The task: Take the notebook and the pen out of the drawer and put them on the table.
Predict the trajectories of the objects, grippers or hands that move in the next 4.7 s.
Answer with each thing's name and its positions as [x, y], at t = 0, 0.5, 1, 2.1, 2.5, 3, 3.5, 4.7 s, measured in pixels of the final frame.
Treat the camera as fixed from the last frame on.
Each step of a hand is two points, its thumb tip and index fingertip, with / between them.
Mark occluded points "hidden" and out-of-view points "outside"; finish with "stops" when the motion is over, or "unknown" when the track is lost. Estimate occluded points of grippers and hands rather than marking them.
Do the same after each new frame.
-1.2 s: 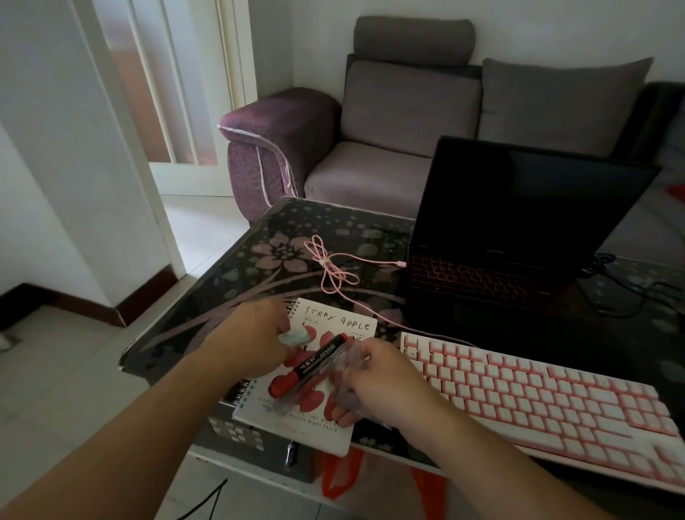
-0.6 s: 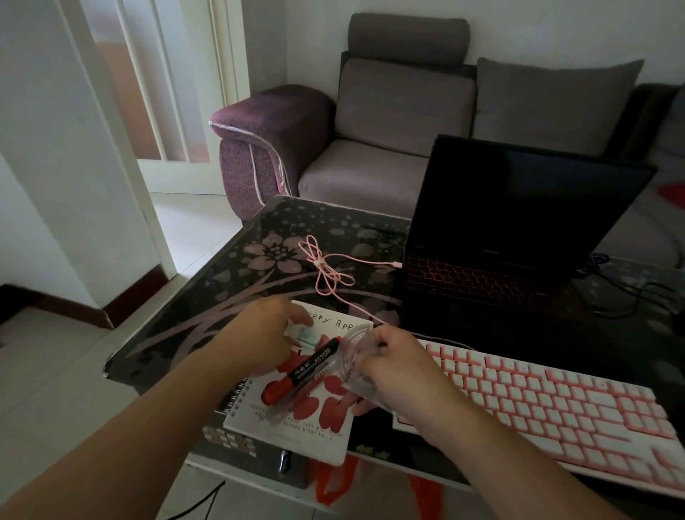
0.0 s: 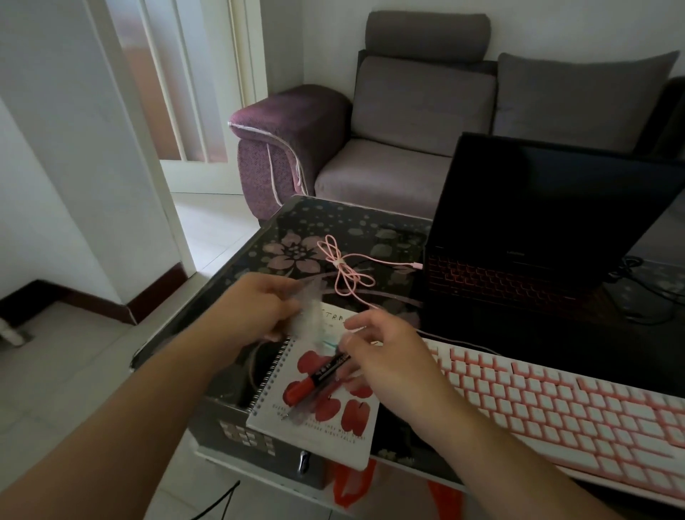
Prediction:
small teal and white eraser: [330, 343] [330, 343] [330, 343] [323, 329] [317, 305] [329, 335] stops
clear plastic protractor: [306, 310] [265, 307] hidden hidden hidden hidden hidden hidden
black marker with red cap: [320, 376] [320, 376] [320, 376] [320, 376] [320, 376] [320, 376] [340, 378] [336, 288]
clear pen with black tip: [318, 393] [318, 393] [318, 393] [335, 370] [367, 308] [343, 301] stops
left hand: [304, 302]/[313, 287] [275, 304]/[250, 296] [281, 264]/[282, 255] [322, 332]/[324, 318] [317, 309]/[315, 295] [332, 340]/[323, 325] [327, 343]/[323, 327] [337, 335]/[324, 326]
right hand: [346, 332]/[341, 321] [294, 324]/[285, 317] [343, 328]/[333, 322] [360, 378]/[342, 351] [405, 330]/[385, 322] [375, 299]/[367, 296] [382, 394]/[369, 391] [348, 289]/[348, 282]

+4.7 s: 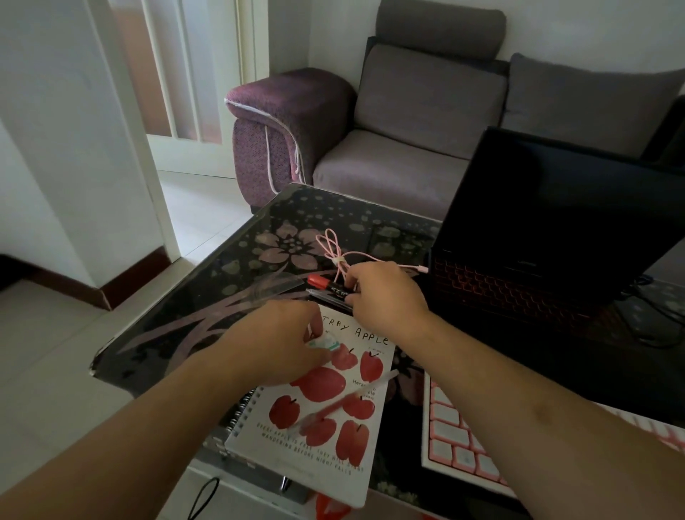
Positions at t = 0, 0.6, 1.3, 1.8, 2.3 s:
black marker with red cap: [336, 289] [341, 286] [350, 296] stops
translucent pink pen: [345, 401] [345, 401] [331, 424] [329, 421] [332, 417]
left hand: [334, 344]/[321, 332] [324, 350]/[320, 331] [325, 364]/[314, 333] [331, 367]/[320, 339] [333, 351]/[324, 336]
right hand: [349, 291]/[348, 283] [352, 290]/[357, 291] [364, 374]/[327, 351] [328, 384]/[330, 353] [323, 387]/[339, 321]

